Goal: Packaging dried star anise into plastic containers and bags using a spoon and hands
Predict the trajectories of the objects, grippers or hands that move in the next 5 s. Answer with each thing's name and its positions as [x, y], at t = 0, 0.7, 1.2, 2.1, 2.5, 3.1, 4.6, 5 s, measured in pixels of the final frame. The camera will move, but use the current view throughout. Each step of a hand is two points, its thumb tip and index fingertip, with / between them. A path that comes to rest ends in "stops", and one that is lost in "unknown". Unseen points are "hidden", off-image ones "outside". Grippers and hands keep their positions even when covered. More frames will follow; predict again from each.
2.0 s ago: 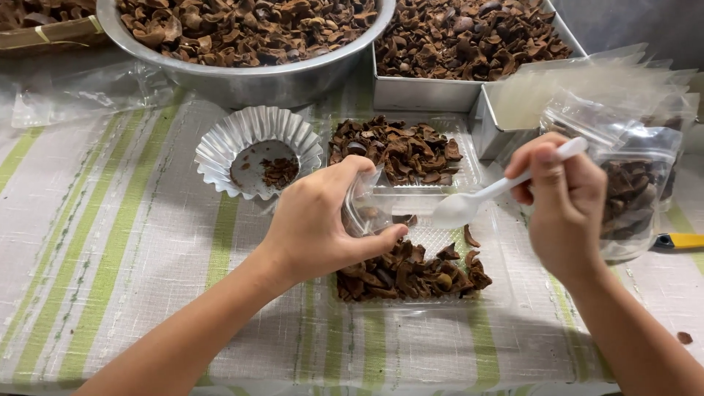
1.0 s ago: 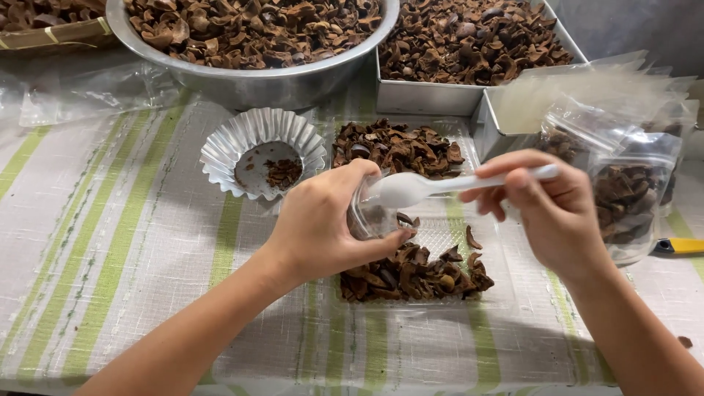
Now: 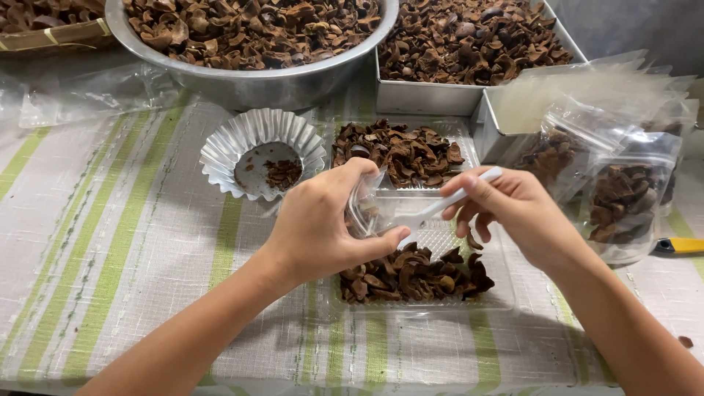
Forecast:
white plastic spoon: [440, 206] [461, 180] [513, 197] [456, 223] [467, 196] [446, 197] [478, 176] [525, 188]
small clear zip bag: [368, 208] [370, 212] [369, 209] [365, 202] [365, 205] [376, 220] [373, 215] [374, 214]
left hand: [405, 236]/[379, 183] [405, 240]/[380, 189] [408, 237]/[381, 184] [408, 228]/[374, 184] [405, 231]/[379, 186] [412, 250]/[390, 191] stops
right hand: [465, 180]/[444, 195] [520, 157]/[486, 167] [521, 153]/[510, 192] [461, 187]/[454, 210] [495, 153]/[473, 177] [490, 186]/[467, 180] [532, 142]/[498, 162] [579, 150]/[538, 175]

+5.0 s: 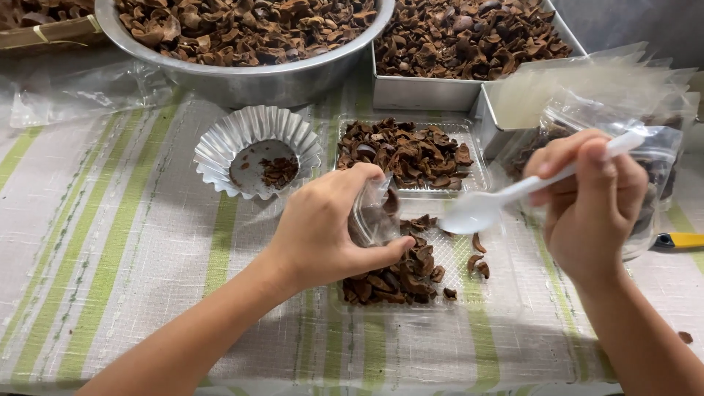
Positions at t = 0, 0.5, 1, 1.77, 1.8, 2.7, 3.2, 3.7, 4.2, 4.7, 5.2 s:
white plastic spoon: [526, 187] [472, 192] [473, 178] [454, 217] [439, 225] [495, 190] [482, 229] [498, 226] [459, 215] [456, 219] [496, 192]
small clear zip bag: [373, 215] [372, 213] [372, 212] [370, 216] [372, 217] [379, 225] [381, 226] [389, 236] [369, 214] [369, 211] [382, 254]
left hand: [411, 245]/[386, 187] [410, 241]/[384, 186] [411, 244]/[385, 189] [411, 243]/[387, 196] [410, 244]/[389, 196] [418, 245]/[402, 196] [422, 246]/[400, 197] [419, 235]/[411, 212] [414, 230]/[386, 193] [412, 221]/[368, 207] [419, 291]/[369, 244]
right hand: [581, 149]/[539, 174] [495, 158]/[474, 184] [520, 137]/[490, 161] [501, 211]/[466, 219] [482, 223]/[446, 229] [576, 184]/[528, 187] [572, 238]/[507, 227] [567, 234]/[510, 227] [474, 175]/[466, 191] [472, 174]/[461, 197] [536, 132]/[519, 157]

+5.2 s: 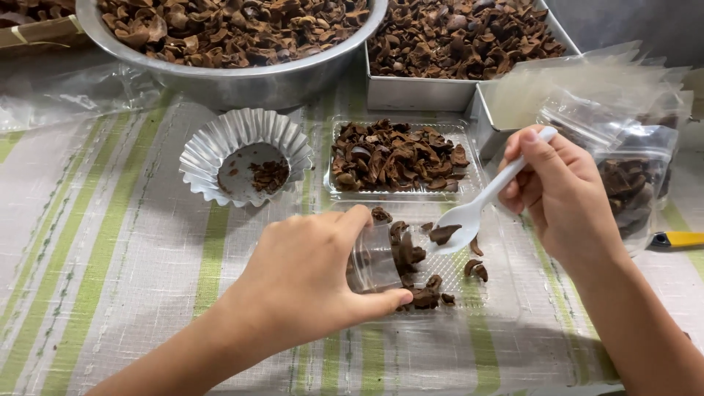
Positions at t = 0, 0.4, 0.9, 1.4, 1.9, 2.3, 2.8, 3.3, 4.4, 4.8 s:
white plastic spoon: [487, 194] [463, 194] [500, 185] [438, 196] [445, 195] [464, 182] [490, 196] [468, 199] [460, 211] [456, 236]
small clear zip bag: [373, 260] [380, 249] [359, 221] [347, 203] [360, 216] [368, 228] [361, 219] [364, 223] [366, 229] [369, 236]
left hand: [410, 296]/[359, 249] [419, 283]/[378, 234] [406, 249]/[371, 219] [393, 226]/[363, 199] [400, 245]/[371, 206] [407, 259]/[371, 209] [401, 243]/[368, 208] [402, 249]/[374, 211] [407, 252]/[378, 204] [410, 262]/[382, 206]
right hand: [526, 132]/[509, 158] [522, 163]/[495, 176] [540, 145]/[516, 172] [469, 167]/[445, 180] [484, 158]/[459, 178] [524, 151]/[493, 166] [514, 157]/[502, 183] [508, 156]/[488, 176] [537, 235]/[506, 241] [533, 255]/[501, 267]

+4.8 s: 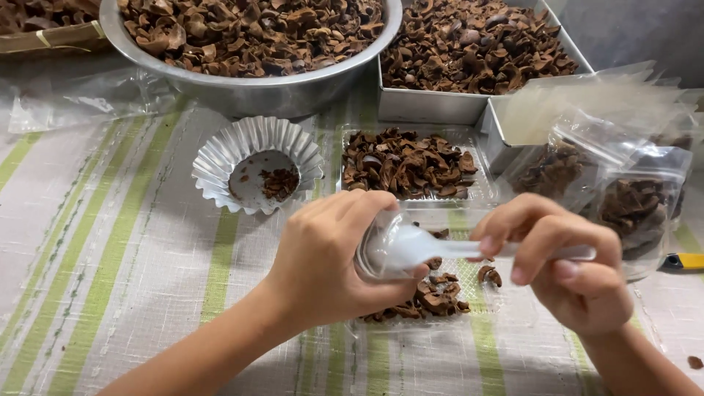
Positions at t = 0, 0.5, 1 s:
white plastic spoon: [473, 250] [514, 251] [508, 255]
small clear zip bag: [385, 246] [390, 252] [390, 262]
left hand: [425, 275]/[399, 217] [429, 273]/[403, 215] [427, 268]/[413, 229]
right hand: [553, 273]/[518, 283] [626, 277]/[572, 287] [620, 277]/[564, 287]

